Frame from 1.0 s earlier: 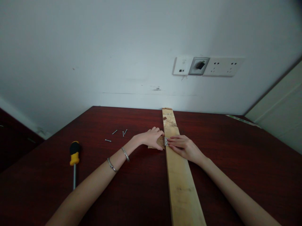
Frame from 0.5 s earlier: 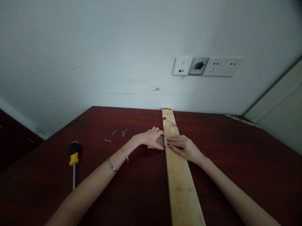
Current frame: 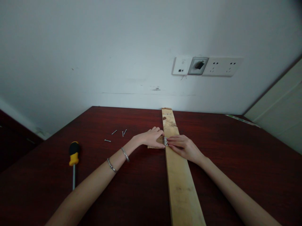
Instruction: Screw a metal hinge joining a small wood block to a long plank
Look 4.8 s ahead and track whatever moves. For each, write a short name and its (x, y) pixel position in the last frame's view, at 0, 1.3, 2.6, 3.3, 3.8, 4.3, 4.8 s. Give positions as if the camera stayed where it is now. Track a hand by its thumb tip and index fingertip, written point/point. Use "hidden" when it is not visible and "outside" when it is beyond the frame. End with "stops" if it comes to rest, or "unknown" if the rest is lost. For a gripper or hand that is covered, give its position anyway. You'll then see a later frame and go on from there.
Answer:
right hand: (171, 146)/(166, 145) (172, 145)/(166, 141) (169, 146)/(166, 137) (169, 146)/(167, 135) (169, 145)/(166, 138) stops

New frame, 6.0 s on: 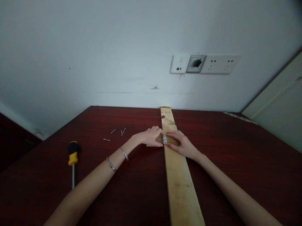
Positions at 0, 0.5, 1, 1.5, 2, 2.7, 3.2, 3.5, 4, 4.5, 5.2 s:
silver screw: (107, 139) (107, 139) (107, 139) (107, 139) (107, 140) (133, 130) (155, 121) (159, 124) (165, 126) (169, 129) (167, 133)
left hand: (162, 147)/(162, 137) (160, 137)/(160, 130) (133, 104)/(134, 103) (104, 135)/(107, 135) (107, 142)/(108, 142) (109, 139)/(110, 140) (155, 120)/(155, 120) (160, 123)/(160, 122) (167, 127)/(166, 127) (169, 131)/(169, 131) (167, 132)/(167, 134)
right hand: (168, 144)/(165, 135) (177, 133)/(173, 130) (178, 134)/(174, 131) (176, 136)/(173, 134) (177, 134)/(174, 134) (177, 134)/(174, 134) (176, 133)/(172, 134) (175, 133)/(172, 133) (169, 132)/(169, 129) (170, 133)/(170, 133) (171, 134)/(170, 129)

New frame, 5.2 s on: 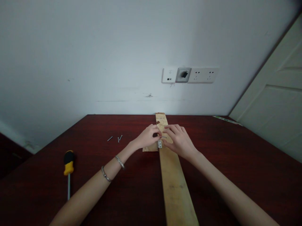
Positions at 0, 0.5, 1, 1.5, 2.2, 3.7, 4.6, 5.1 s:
silver screw: (161, 137) (165, 127) (165, 131) (163, 134) (160, 140) (160, 142) hidden hidden
left hand: (161, 136)/(161, 138) (161, 129)/(161, 129) (164, 134)/(165, 133) (152, 122)/(152, 122) (146, 120)/(147, 121) (147, 122)/(148, 123) (136, 108)/(138, 107) (107, 131)/(108, 131)
right hand: (164, 138)/(163, 133) (167, 130)/(166, 129) (166, 132)/(165, 132) (163, 135)/(163, 135) (161, 139)/(161, 140) (161, 141)/(160, 141) (167, 137)/(164, 136) (172, 137)/(168, 138)

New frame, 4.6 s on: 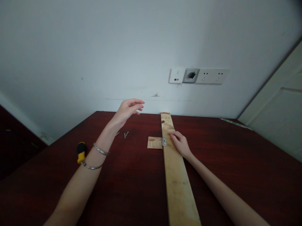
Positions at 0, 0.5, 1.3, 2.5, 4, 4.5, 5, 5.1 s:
silver screw: (118, 134) (118, 134) (117, 135) (160, 126) (167, 138) (165, 141) stops
left hand: (143, 106)/(145, 105) (114, 126)/(115, 126) (116, 135)/(116, 136) (160, 128)/(160, 128) (156, 128)/(158, 128) (149, 125)/(151, 125) stops
right hand: (172, 135)/(168, 135) (176, 136)/(173, 136) (177, 137)/(173, 137) (171, 133)/(168, 131) (167, 138)/(166, 139) (166, 141)/(165, 142) stops

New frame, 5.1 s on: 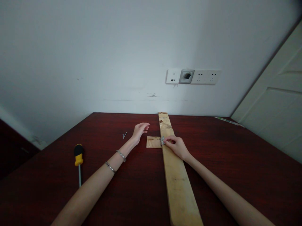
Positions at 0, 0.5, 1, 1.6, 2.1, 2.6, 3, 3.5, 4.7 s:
left hand: (147, 125)/(149, 125) (147, 125)/(149, 125) (147, 126)/(149, 126) (147, 126)/(149, 126) (147, 126)/(149, 127) (142, 118)/(143, 119) (125, 124)/(126, 124) (122, 138)/(121, 138) (125, 136)/(124, 136)

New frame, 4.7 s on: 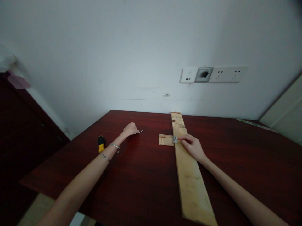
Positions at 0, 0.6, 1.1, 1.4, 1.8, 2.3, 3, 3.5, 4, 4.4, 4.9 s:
silver screw: (138, 132) (167, 121) (175, 129) (175, 129) (175, 130) (174, 131) (174, 132) (182, 134) (182, 133) (182, 134) (179, 131)
left hand: (139, 132)/(138, 132) (168, 121)/(167, 122) (176, 129)/(175, 129) (176, 130)/(176, 130) (176, 130)/(174, 131) (176, 132)/(174, 132) (176, 133)/(173, 133) (170, 148)/(170, 133) (169, 146)/(169, 131) stops
right hand: (182, 140)/(178, 140) (179, 130)/(176, 129) (177, 131)/(175, 129) (178, 131)/(175, 129) (177, 132)/(176, 130) (176, 133)/(175, 133) (176, 134)/(177, 134) (182, 133)/(184, 134) (182, 133)/(184, 134) (182, 133)/(183, 134) (180, 132)/(180, 132)

